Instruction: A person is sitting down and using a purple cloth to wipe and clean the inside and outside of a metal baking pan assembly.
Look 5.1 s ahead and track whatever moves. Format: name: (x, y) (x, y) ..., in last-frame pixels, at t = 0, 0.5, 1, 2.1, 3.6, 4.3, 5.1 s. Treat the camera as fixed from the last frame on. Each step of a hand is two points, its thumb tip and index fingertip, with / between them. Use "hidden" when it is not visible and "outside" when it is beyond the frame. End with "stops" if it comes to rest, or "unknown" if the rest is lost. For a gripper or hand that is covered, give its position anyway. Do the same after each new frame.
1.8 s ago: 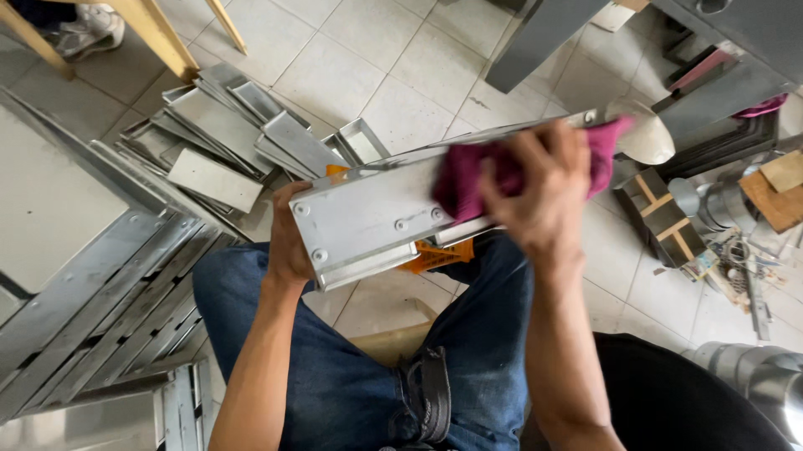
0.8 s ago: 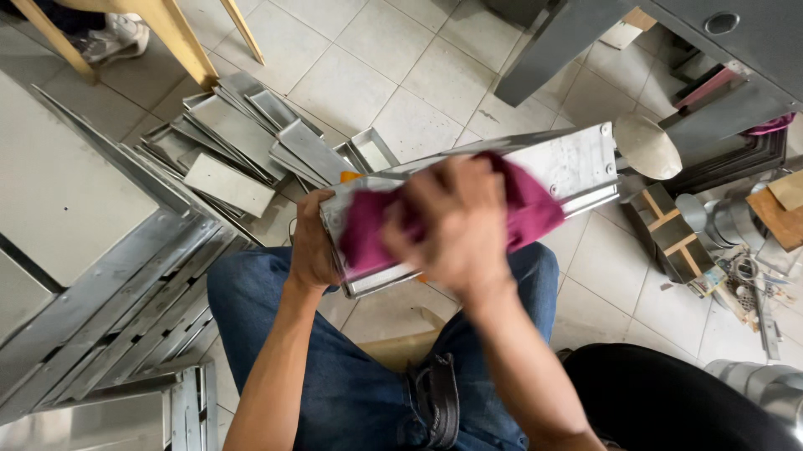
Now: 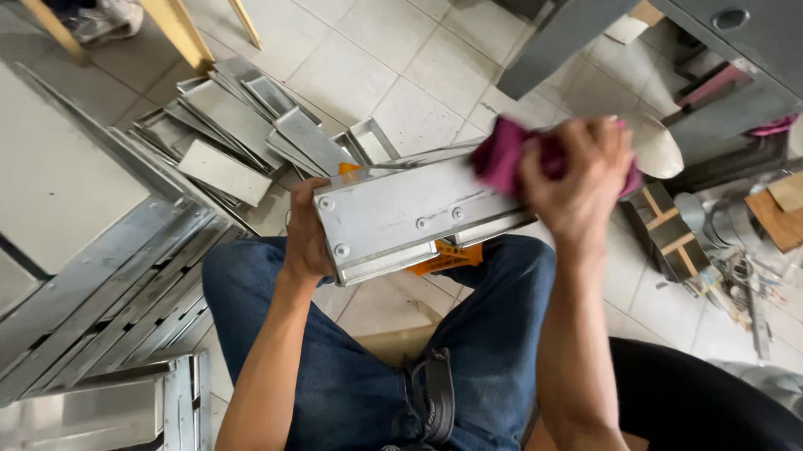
metal baking pan assembly: (470, 200) (469, 190) (471, 194) (472, 183) (478, 191) (470, 188) (472, 188)
purple cloth: (542, 159) (445, 219) (452, 220) (417, 217) (439, 223) (532, 202) (518, 197)
left hand: (354, 251)/(327, 191) (357, 254)/(326, 194) (340, 239)/(326, 197) (330, 231)/(328, 194) (355, 245)/(328, 190) (347, 232)/(329, 187) (343, 230)/(327, 183)
right hand: (536, 150)/(556, 153) (354, 288)/(372, 231) (390, 276)/(414, 228) (391, 282)/(417, 247) (378, 271)/(387, 248) (498, 226)/(527, 191) (481, 225)/(505, 203)

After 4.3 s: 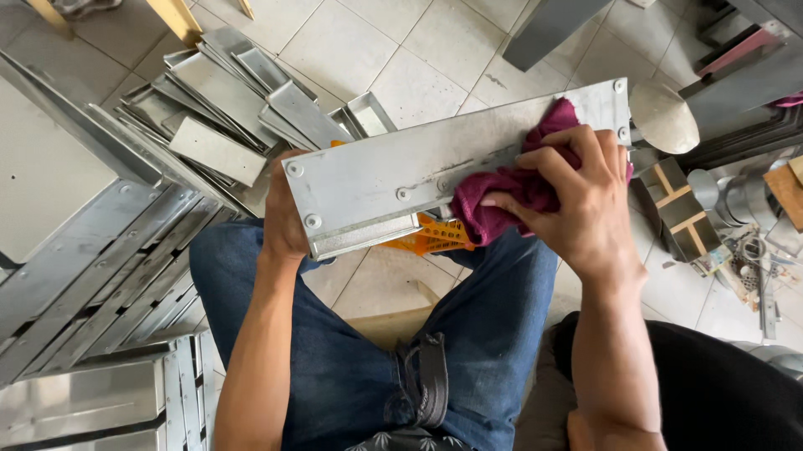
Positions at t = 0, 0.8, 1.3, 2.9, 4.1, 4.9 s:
metal baking pan assembly: (462, 167) (463, 167) (459, 170) (444, 171) (440, 184) (429, 180)
purple cloth: (527, 182) (511, 177) (506, 184) hidden (583, 182) (632, 170)
left hand: (330, 216)/(310, 167) (326, 213)/(309, 163) (330, 210)/(310, 163) (304, 184)/(304, 176) (308, 199)/(301, 173) (320, 211)/(308, 180)
right hand: (490, 209)/(522, 170) (471, 208)/(497, 184) (457, 206)/(478, 193) unknown

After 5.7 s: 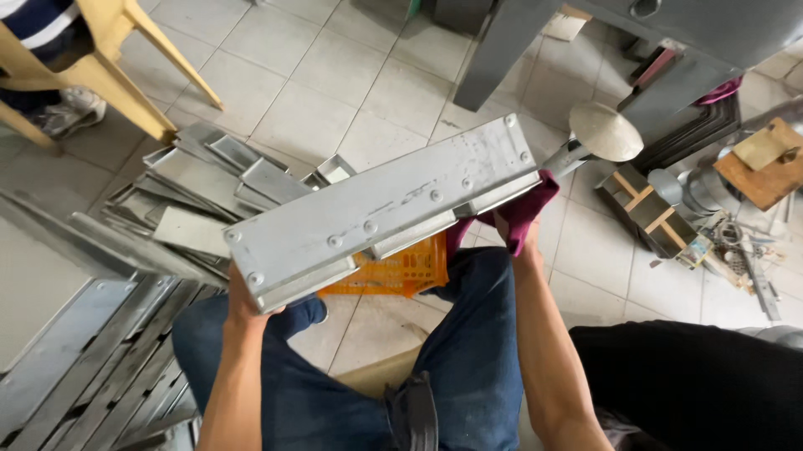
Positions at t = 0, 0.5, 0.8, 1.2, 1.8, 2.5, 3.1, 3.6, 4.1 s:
metal baking pan assembly: (383, 210) (423, 137) (441, 163) (383, 198) (410, 186) (420, 177) (461, 245) (446, 252) (457, 256)
purple cloth: (517, 210) (614, 205) (464, 220) (378, 305) (652, 113) (314, 285) (515, 252) (529, 252) (414, 392)
left hand: (288, 303)/(270, 248) (312, 222)/(302, 229) (353, 317)/(342, 293) (324, 286)/(239, 190) (298, 293)/(248, 195) (352, 253)/(338, 218) (381, 314)/(342, 242) (363, 312)/(326, 248) (388, 329)/(365, 270)
right hand: (494, 211)/(544, 172) (613, 173)/(627, 172) (496, 179)/(469, 166) (405, 290)/(382, 258) (735, 113)/(639, 87) (293, 360)/(292, 215) (501, 257)/(541, 202) (524, 262)/(551, 213) outside/(381, 317)

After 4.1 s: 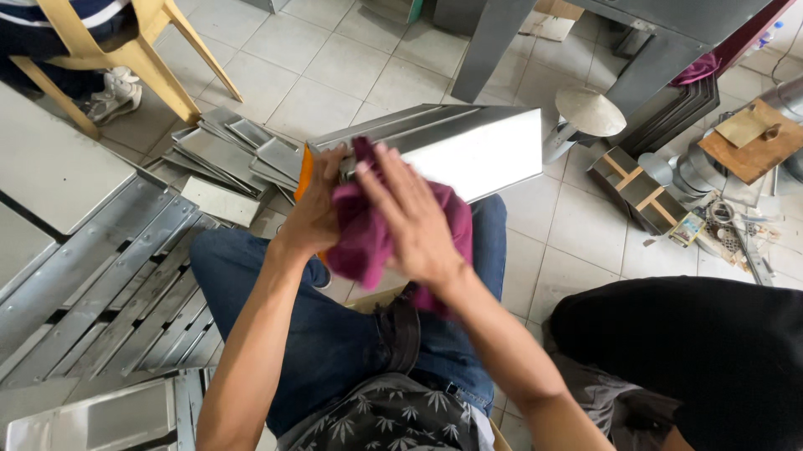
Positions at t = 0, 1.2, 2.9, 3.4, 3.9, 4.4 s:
metal baking pan assembly: (433, 157) (417, 193) (388, 136) (398, 124) (395, 113) (397, 130)
purple cloth: (389, 225) (474, 179) (495, 154) (387, 160) (430, 136) (402, 124)
left hand: (378, 229)/(357, 160) (357, 263)/(319, 185) (312, 204)/(274, 154) (356, 232)/(286, 153) (343, 186)/(305, 131) (321, 208)/(287, 147)
right hand: (371, 268)/(365, 170) (472, 162)/(492, 121) (488, 122)/(521, 119) (369, 146)/(370, 140) (433, 116)/(449, 92) (376, 147)/(399, 83)

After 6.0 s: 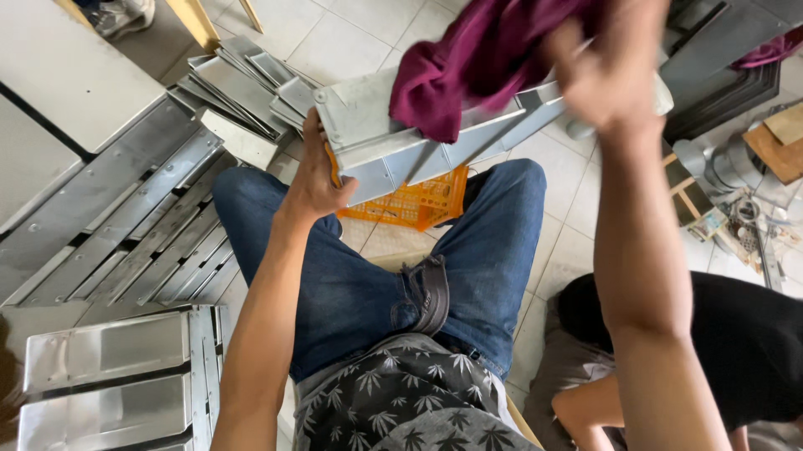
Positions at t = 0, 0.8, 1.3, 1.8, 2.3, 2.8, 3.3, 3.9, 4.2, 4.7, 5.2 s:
metal baking pan assembly: (458, 125) (479, 114) (471, 108) (481, 112) (473, 136) (478, 136) (485, 123) (477, 117) (482, 119) stops
purple cloth: (483, 56) (358, 122) (564, 47) (402, 109) (580, 82) (565, 84) (500, 104) (578, 79) (621, 109) (447, 153) (473, 138)
left hand: (358, 179)/(341, 119) (364, 193)/(364, 161) (370, 179)/(355, 124) (373, 173)/(349, 106) (368, 208)/(373, 155) (368, 208)/(369, 143) (379, 195)/(353, 124) (370, 173)/(345, 110) (371, 176)/(358, 123) (388, 189)/(362, 118) (387, 173)/(359, 114)
right hand: (576, 33)/(562, 7) (359, 168)/(335, 136) (579, 65)/(589, 51) (408, 159)/(400, 128) (565, 103)/(584, 93) (568, 109)/(589, 82) (495, 149)/(504, 133) (576, 116)/(601, 84) (621, 140)/(640, 128) (463, 183)/(434, 181) (482, 171)/(467, 161)

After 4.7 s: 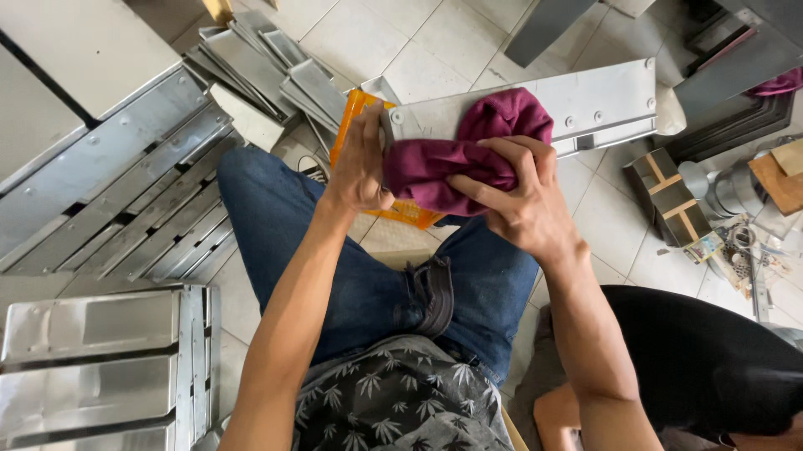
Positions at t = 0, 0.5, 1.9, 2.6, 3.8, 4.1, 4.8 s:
metal baking pan assembly: (517, 125) (514, 123) (509, 109) (512, 129) (502, 114) (509, 113) (515, 116)
purple cloth: (470, 157) (498, 144) (460, 146) (460, 169) (560, 128) (533, 136) (539, 142)
left hand: (404, 188)/(385, 112) (404, 171)/(382, 108) (409, 178)/(367, 107) (402, 176)/(366, 105) (389, 171)/(365, 98) (393, 189)/(365, 102) (402, 174)/(386, 103)
right hand: (484, 190)/(455, 185) (504, 178)/(490, 167) (452, 204)/(407, 187) (443, 218)/(406, 207) (539, 175)/(522, 140) (531, 189)/(504, 161) (523, 195)/(502, 157)

